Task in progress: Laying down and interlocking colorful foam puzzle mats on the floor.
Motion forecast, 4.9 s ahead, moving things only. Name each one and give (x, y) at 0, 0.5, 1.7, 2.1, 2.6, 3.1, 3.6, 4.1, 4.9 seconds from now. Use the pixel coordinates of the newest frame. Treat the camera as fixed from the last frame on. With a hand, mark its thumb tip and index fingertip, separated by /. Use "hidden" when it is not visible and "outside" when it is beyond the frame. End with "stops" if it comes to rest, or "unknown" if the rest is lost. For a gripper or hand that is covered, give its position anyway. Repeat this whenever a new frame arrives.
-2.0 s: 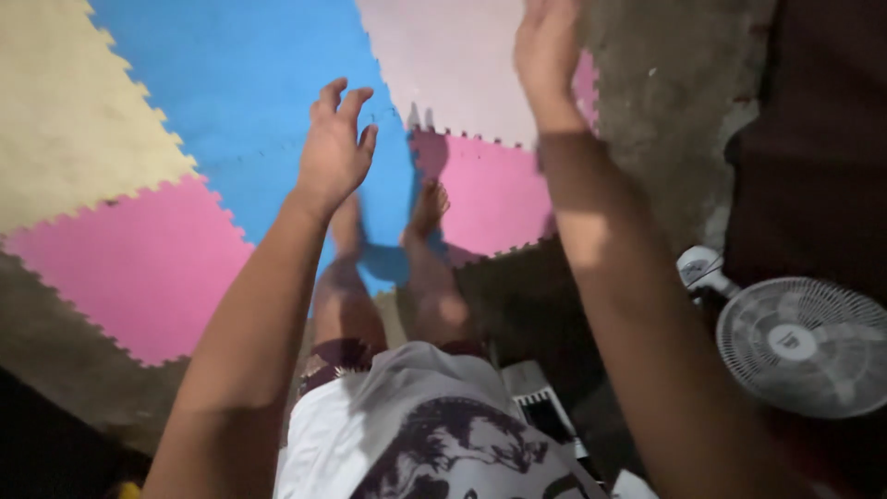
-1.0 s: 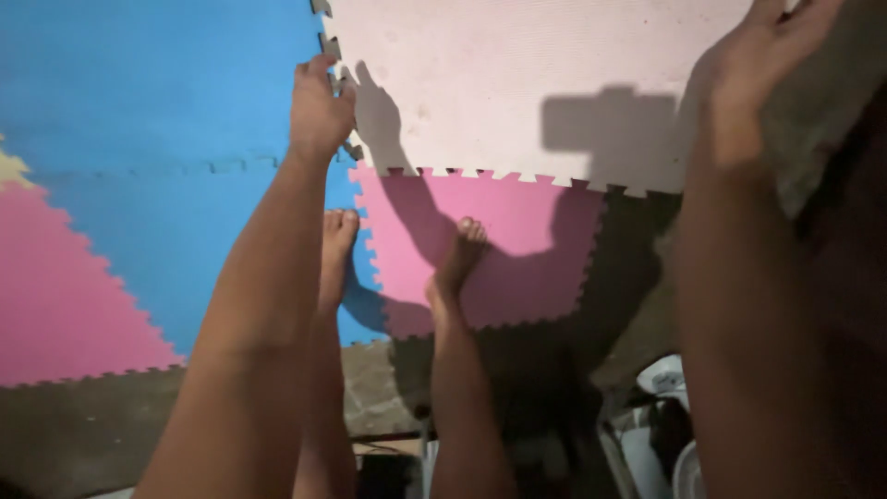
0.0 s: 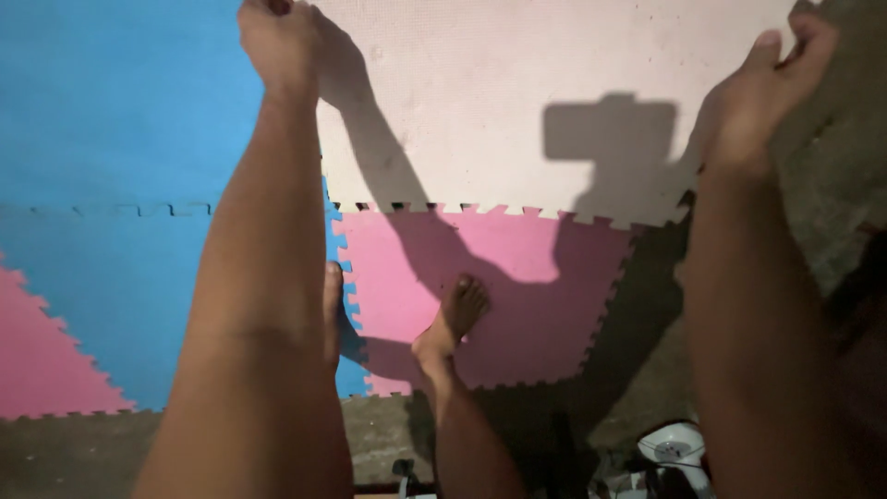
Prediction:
pale pink foam mat: (527, 69) (516, 83) (502, 68) stops
left hand: (305, 6)/(296, 2) (328, 44)/(302, 13) (421, 204)/(397, 156) (416, 214)/(366, 181) (431, 225)/(381, 194) (421, 234)/(383, 192) (331, 239)/(302, 190) outside unknown
right hand: (775, 32)/(796, 20) (714, 46)/(764, 15) (499, 178)/(536, 141) (448, 156)/(450, 101) (426, 89)/(422, 48) outside (295, 174)/(283, 126) outside unknown

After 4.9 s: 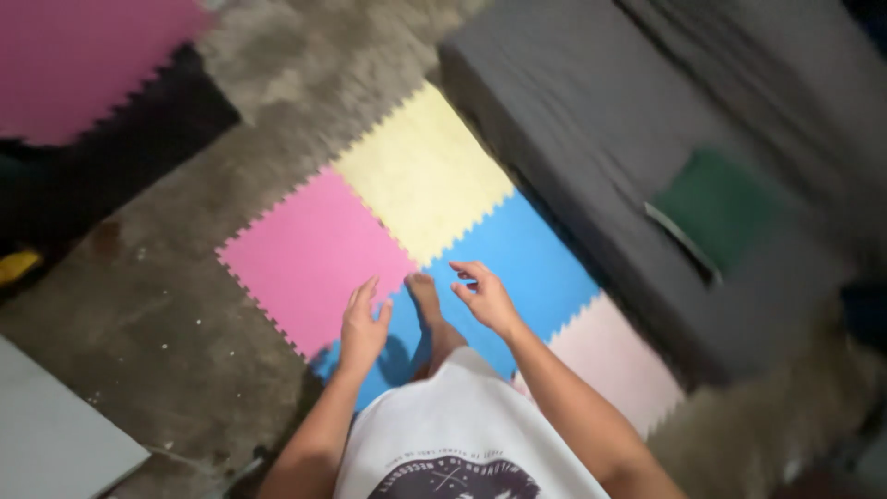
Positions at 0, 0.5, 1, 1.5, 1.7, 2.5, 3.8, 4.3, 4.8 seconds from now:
pink foam mat with faded edge: (83, 55) (83, 55) (83, 55) (83, 55) (83, 55) (76, 61) outside outside (332, 28)
left hand: (388, 301)/(374, 275) (239, 179)/(210, 155) (60, 67)/(10, 39) outside outside outside outside outside (228, 18)/outside
right hand: (451, 284)/(448, 263) (315, 138)/(302, 119) outside outside outside outside outside outside outside

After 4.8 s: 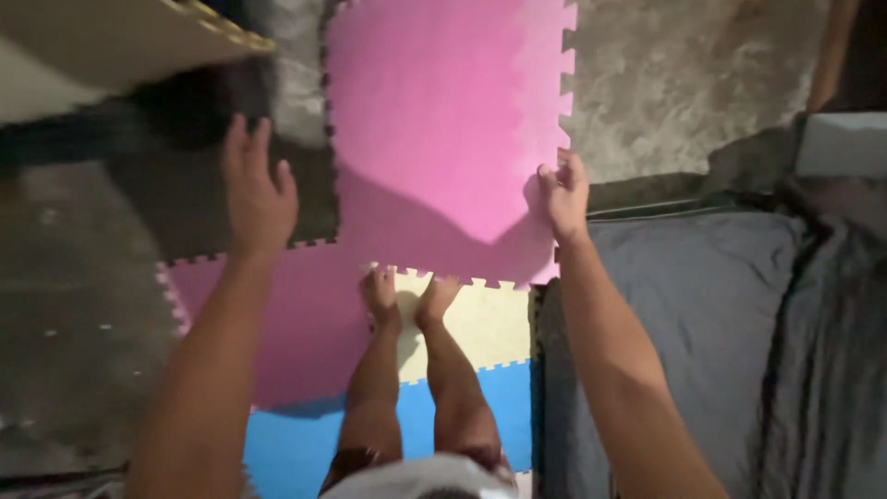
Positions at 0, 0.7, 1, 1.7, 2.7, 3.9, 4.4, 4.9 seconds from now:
pink foam mat with faded edge: (446, 132) (427, 148) (428, 152) (425, 151) (464, 102) stops
yellow foam mat: (90, 49) hidden hidden hidden hidden outside outside outside
left hand: (283, 165)/(259, 119) (375, 213)/(356, 184) (376, 212)/(350, 186) (426, 226)/(412, 191) (415, 250)/(411, 222) (36, 146)/outside (94, 106)/outside (299, 21)/outside
right hand: (542, 170)/(550, 156) (528, 139)/(530, 132) (527, 137)/(531, 129) (463, 213)/(482, 193) (449, 227)/(460, 199) outside outside (806, 6)/outside

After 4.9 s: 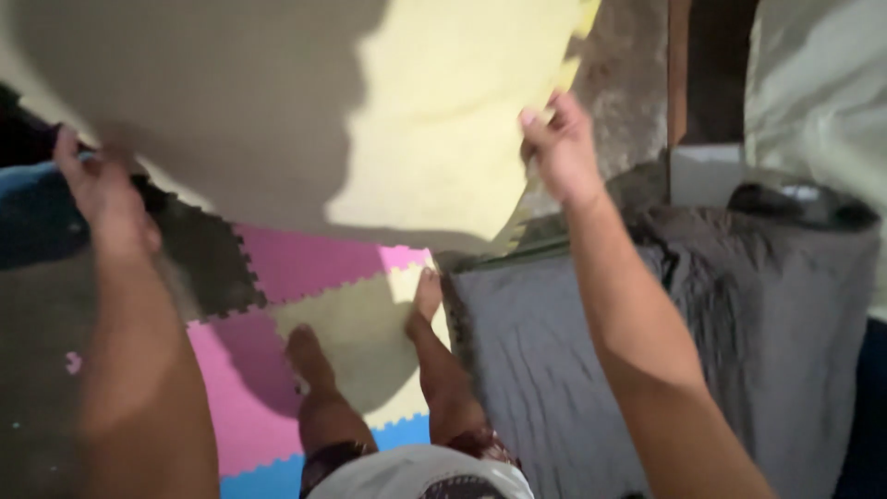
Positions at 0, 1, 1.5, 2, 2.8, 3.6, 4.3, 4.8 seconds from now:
yellow foam mat: (319, 104) (499, 161) (501, 172) (501, 172) (459, 144) stops
blue foam mat: (312, 224) (312, 224) (312, 224) (312, 224) (312, 224) (312, 224) (123, 295) outside
left hand: (118, 149)/(51, 135) (413, 183)/(407, 172) (426, 183)/(416, 167) (423, 171)/(421, 160) (427, 177)/(423, 158) (317, 238)/(295, 226) (275, 285)/(246, 281) (185, 385)/(159, 408)
right hand: (523, 113)/(523, 98) (585, 143)/(587, 151) (484, 219)/(486, 191) (469, 224)/(476, 193) (437, 217)/(434, 187) (376, 230)/(371, 204) (221, 224)/(226, 215) (161, 396)/(153, 382)

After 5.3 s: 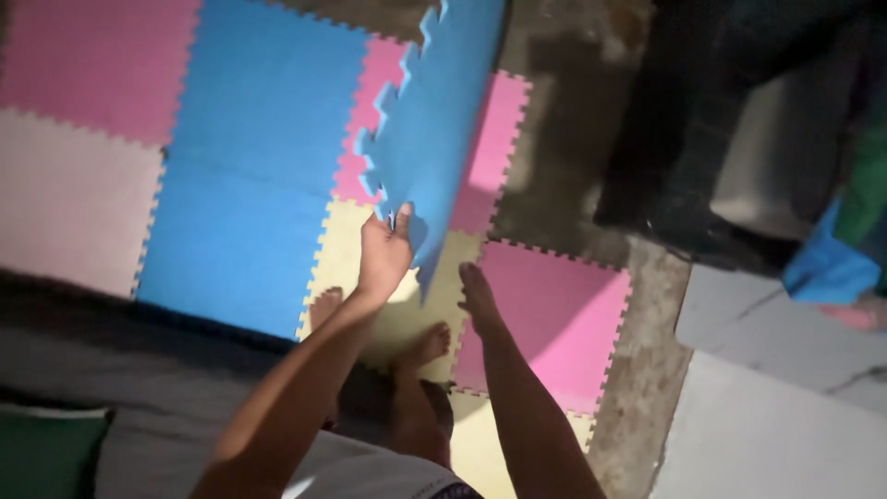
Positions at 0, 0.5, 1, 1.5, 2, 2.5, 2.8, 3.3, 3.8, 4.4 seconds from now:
blue foam mat: (437, 118) (187, 128) outside outside outside outside outside outside outside outside
left hand: (405, 205)/(406, 202) (183, 196)/(182, 194) outside outside outside outside outside outside outside (4, 110)/(13, 107)
right hand: (463, 264)/(468, 260) (384, 263)/(380, 278) (269, 233)/(296, 224) (185, 138)/(199, 121) (37, 36)/(46, 20) outside outside outside outside outside

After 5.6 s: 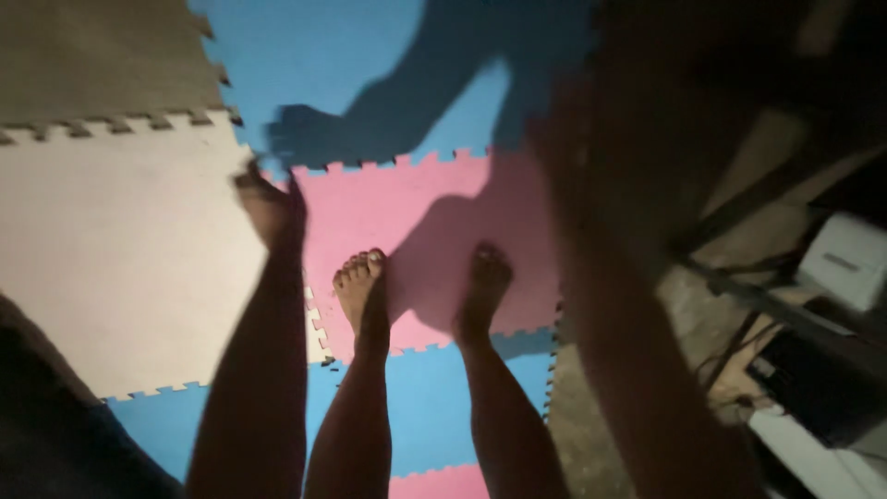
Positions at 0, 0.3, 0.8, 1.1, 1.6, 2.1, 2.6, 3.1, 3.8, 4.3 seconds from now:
blue foam mat: (395, 55) (403, 7) stops
left hand: (287, 170)/(256, 153) (383, 246)/(379, 227) outside outside outside outside outside outside outside outside
right hand: (507, 133)/(535, 87) (487, 220)/(523, 173) outside unknown

